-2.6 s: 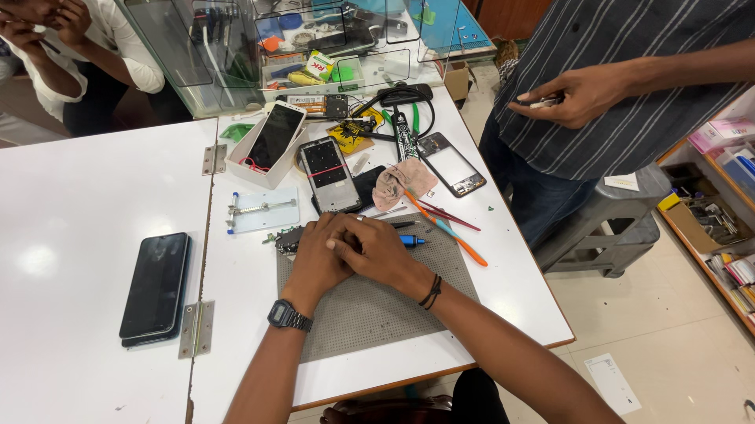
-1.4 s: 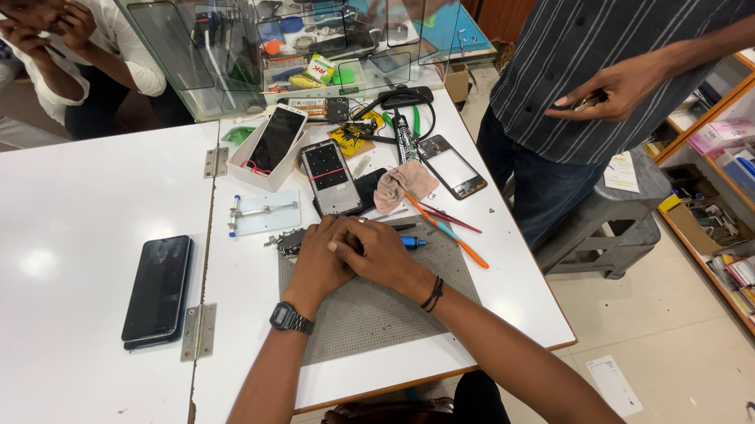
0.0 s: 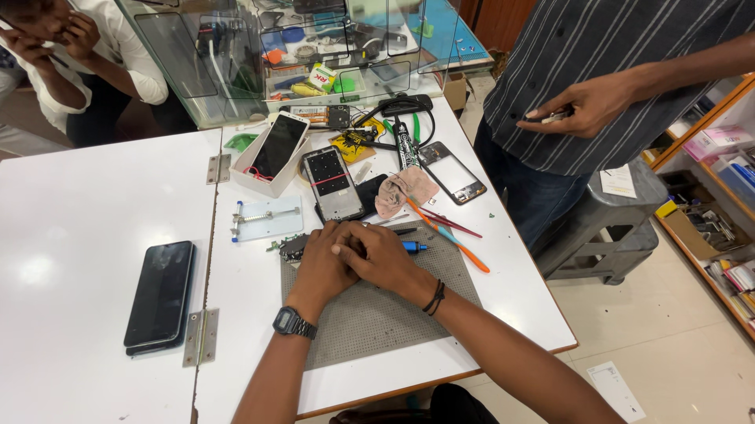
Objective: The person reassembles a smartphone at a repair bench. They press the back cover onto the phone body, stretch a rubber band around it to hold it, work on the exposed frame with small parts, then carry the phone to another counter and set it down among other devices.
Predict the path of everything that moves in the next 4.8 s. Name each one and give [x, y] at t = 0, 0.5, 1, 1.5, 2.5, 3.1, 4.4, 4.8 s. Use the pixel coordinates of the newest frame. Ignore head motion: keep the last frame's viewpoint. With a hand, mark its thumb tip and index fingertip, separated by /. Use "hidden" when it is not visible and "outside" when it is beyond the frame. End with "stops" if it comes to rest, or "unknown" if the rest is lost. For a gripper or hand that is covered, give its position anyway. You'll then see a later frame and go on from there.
blue electric screwdriver: [402, 247] [402, 247] [402, 247] [402, 247] [397, 234] [330, 255] [366, 212] [369, 210]
left hand: [360, 266]/[359, 238] [360, 266]/[359, 238] [359, 266]/[359, 239] [357, 265]/[356, 238] [353, 248]/[349, 236] [344, 247]/[338, 235] [361, 252]/[351, 230] [364, 251]/[355, 227]
right hand: [335, 251]/[343, 243] [335, 250]/[344, 244] [335, 251]/[344, 244] [329, 253]/[338, 245] [334, 251]/[344, 244] [330, 260]/[333, 243] [352, 217]/[363, 187] [356, 213]/[367, 186]

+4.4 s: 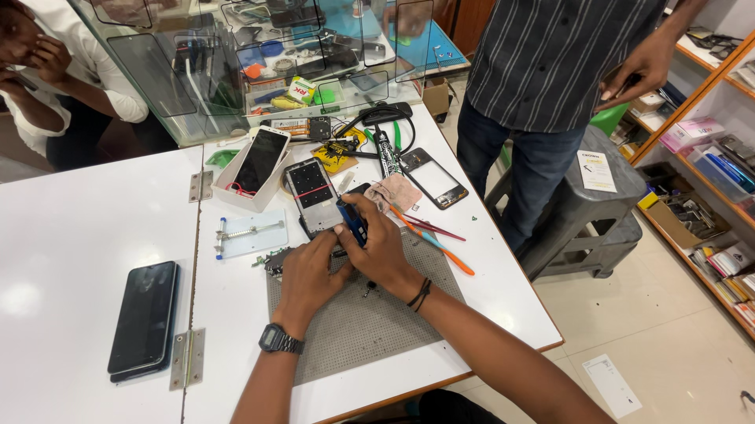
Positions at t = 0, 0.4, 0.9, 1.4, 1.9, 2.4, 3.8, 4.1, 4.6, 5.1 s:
blue electric screwdriver: [353, 221] [355, 219] [354, 221] [364, 223] [401, 223] [387, 217] [377, 216] stops
small black component with flex cable: [370, 285] [370, 285] [370, 285] [370, 285] [370, 285] [370, 285] [368, 295] [368, 294] [367, 294] [354, 283]
left hand: [350, 262]/[338, 240] [353, 261]/[341, 237] [351, 262]/[339, 240] [348, 256]/[346, 240] [366, 273]/[361, 261] [371, 301]/[369, 284] [352, 305]/[351, 300] [349, 303]/[347, 286] [348, 309]/[346, 298] [337, 294]/[338, 286]
right hand: [338, 227]/[348, 197] [341, 223]/[351, 195] [338, 224]/[350, 196] [347, 220]/[362, 202] [392, 193]/[409, 190] [363, 205]/[381, 194] [352, 215]/[369, 200] stops

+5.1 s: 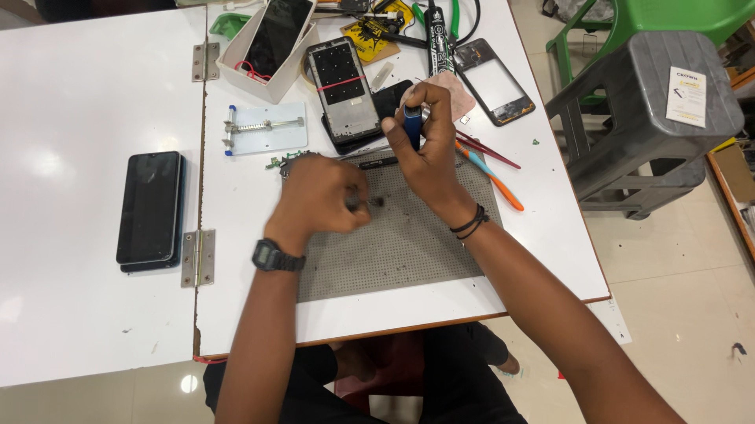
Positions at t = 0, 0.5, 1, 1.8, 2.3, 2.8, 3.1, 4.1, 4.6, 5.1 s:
blue electric screwdriver: [413, 125] [413, 125] [412, 126] [340, 210] [362, 206] stops
small black component with flex cable: [377, 201] [328, 161] [328, 161] [297, 118] [341, 148] [348, 158] [354, 160] hidden hidden [478, 105]
left hand: [357, 209]/[358, 201] [314, 177]/[313, 171] [316, 178]/[315, 172] [294, 140]/[291, 139] [319, 151]/[318, 152] [342, 161]/[340, 165] [350, 162]/[348, 154] [360, 162]/[360, 157] [366, 159]/[365, 160] [349, 141]/[346, 148]
right hand: [385, 121]/[408, 105] [389, 120]/[411, 101] [386, 122]/[407, 103] [338, 213]/[320, 197] [345, 178]/[352, 158] [352, 162]/[354, 157] [359, 168]/[362, 161] [440, 101]/[444, 98] [403, 122]/[396, 115] [380, 161]/[370, 153]

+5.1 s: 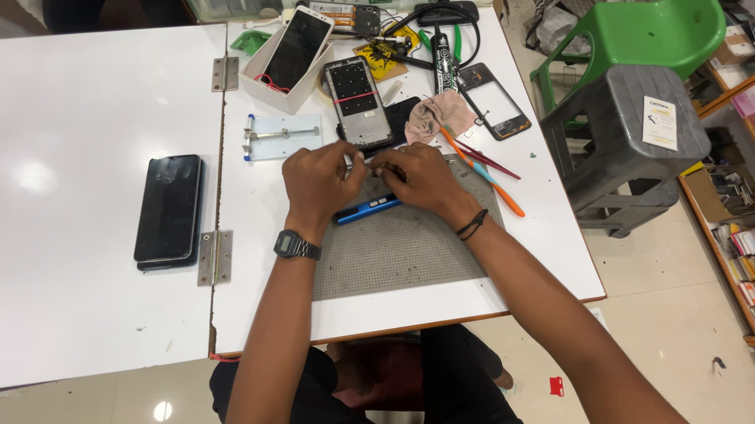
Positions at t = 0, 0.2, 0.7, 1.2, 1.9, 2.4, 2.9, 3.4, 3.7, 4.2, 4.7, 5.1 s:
smartphone with red rubber band: [359, 102] [359, 102] [359, 102] [359, 102] [359, 102] [359, 102] [363, 118] [416, 97] [469, 77] [471, 75] [476, 75] [462, 79]
blue electric screwdriver: [375, 206] [375, 206] [375, 206] [375, 206] [375, 206] [375, 206] [375, 206] [375, 206] [387, 208] [401, 210] [332, 141] [252, 203]
left hand: [358, 152]/[354, 158] [338, 134]/[337, 139] [324, 117]/[327, 136] [364, 148]/[348, 140] [338, 146]/[328, 146] [342, 150]/[330, 145] [341, 146]/[337, 151] [371, 150]/[361, 152] [413, 215]/[385, 187] [414, 214]/[403, 193] [338, 142]/[329, 125] [256, 176]/[237, 168]
right hand: [384, 172]/[375, 164] [380, 173]/[379, 171] [388, 166]/[396, 169] [391, 151]/[400, 155] [372, 168]/[381, 171] [377, 160]/[381, 129] [390, 145]/[395, 130] [409, 131]/[402, 121] [449, 100]/[452, 95] [459, 98]/[459, 91] [462, 97]/[460, 89] [449, 101]/[446, 95]

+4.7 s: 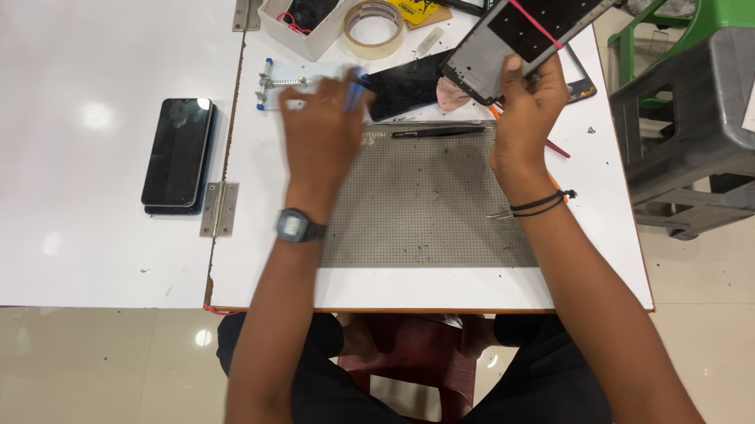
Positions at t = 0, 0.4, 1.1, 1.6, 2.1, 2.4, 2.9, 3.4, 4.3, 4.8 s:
smartphone with red rubber band: [531, 24] [511, 28] [493, 35] [481, 40] [422, 68] [394, 64] [344, 57] [319, 112] [347, 128] [343, 132]
blue electric screwdriver: [353, 97] [269, 158] [279, 149] [281, 149] [283, 162] stops
left hand: [363, 99]/[355, 79] [278, 130]/[260, 119] [291, 135]/[277, 117] [289, 129]/[276, 116] [403, 117]/[389, 95] [372, 104]/[371, 99] [338, 97]/[361, 102] [356, 127]/[360, 84] [401, 145]/[355, 112] [402, 146]/[354, 122]
right hand: [512, 54]/[511, 45] [496, 58]/[494, 51] [481, 65]/[479, 62] [471, 71]/[470, 63] [417, 106]/[416, 93] [399, 128]/[402, 109] [385, 146]/[400, 147] [404, 146]/[409, 137] [432, 121]/[422, 120] [420, 135]/[416, 134]

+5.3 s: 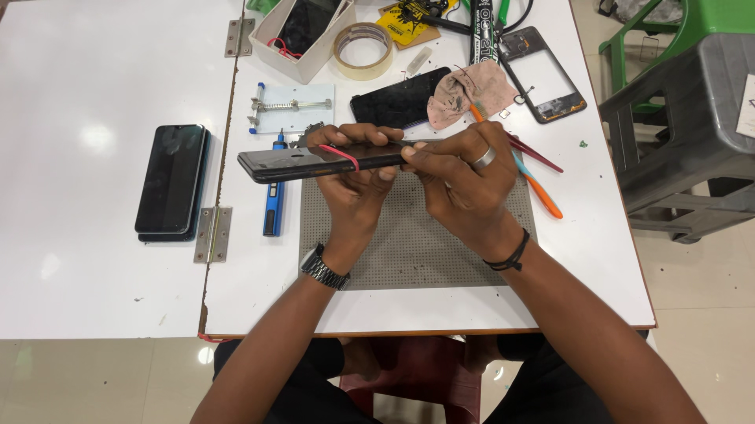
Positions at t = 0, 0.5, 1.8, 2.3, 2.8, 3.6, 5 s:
smartphone with red rubber band: [333, 160] [315, 150] [296, 193] [380, 233] [622, 319] [587, 280] outside
left hand: [394, 169]/[348, 140] [340, 168]/[335, 121] [315, 231]/[318, 139] [388, 207]/[375, 189] [358, 174]/[348, 186] [331, 199]/[320, 213] outside
right hand: [413, 154]/[409, 156] [385, 164]/[384, 139] [355, 188]/[338, 154] [406, 258]/[424, 203] [620, 320]/[636, 289] [599, 317]/[604, 281] outside

